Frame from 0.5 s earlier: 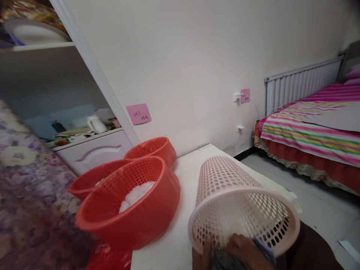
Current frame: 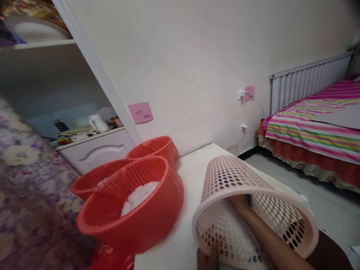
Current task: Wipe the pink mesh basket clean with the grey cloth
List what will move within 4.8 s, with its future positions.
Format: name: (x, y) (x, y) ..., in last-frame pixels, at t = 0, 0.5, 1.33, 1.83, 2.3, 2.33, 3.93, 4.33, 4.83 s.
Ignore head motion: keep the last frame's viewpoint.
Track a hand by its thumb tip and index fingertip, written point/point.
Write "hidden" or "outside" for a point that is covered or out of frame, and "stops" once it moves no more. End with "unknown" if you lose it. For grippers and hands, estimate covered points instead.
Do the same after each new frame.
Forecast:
pink mesh basket: (246, 202) (247, 203) (247, 205) (243, 199) (241, 204) (242, 204) (238, 200) (237, 201) (249, 203)
grey cloth: (245, 227) (245, 203) (241, 208) (237, 200) (240, 262) (241, 266) hidden (234, 242) (260, 206)
left hand: (215, 239)/(212, 238) (214, 242)/(209, 233) (215, 245)/(219, 239) (215, 244)/(216, 239) (214, 244)/(212, 234) (213, 244)/(212, 234) (213, 248)/(210, 234) (212, 250)/(207, 234) (218, 247)/(216, 236)

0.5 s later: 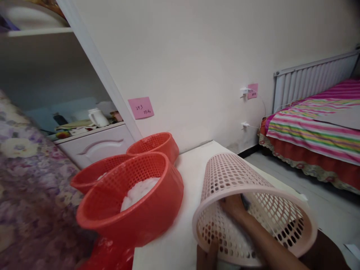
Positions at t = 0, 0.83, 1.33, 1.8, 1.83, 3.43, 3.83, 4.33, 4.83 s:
pink mesh basket: (246, 201) (246, 203) (243, 197) (241, 203) (241, 202) (238, 198) (236, 199) (249, 201) (247, 201)
grey cloth: (244, 201) (240, 206) (236, 198) (238, 259) (239, 262) hidden (232, 238) (260, 204) (243, 198)
left hand: (212, 238)/(207, 229) (213, 241)/(217, 235) (213, 241)/(215, 236) (212, 241)/(211, 231) (212, 241)/(211, 231) (211, 244)/(208, 231) (211, 246)/(206, 231) (216, 244)/(215, 233) (216, 243)/(214, 229)
right hand: (220, 198)/(217, 190) (235, 200)/(235, 190) (213, 192)/(213, 188) outside/(226, 255) outside/(227, 258) unknown

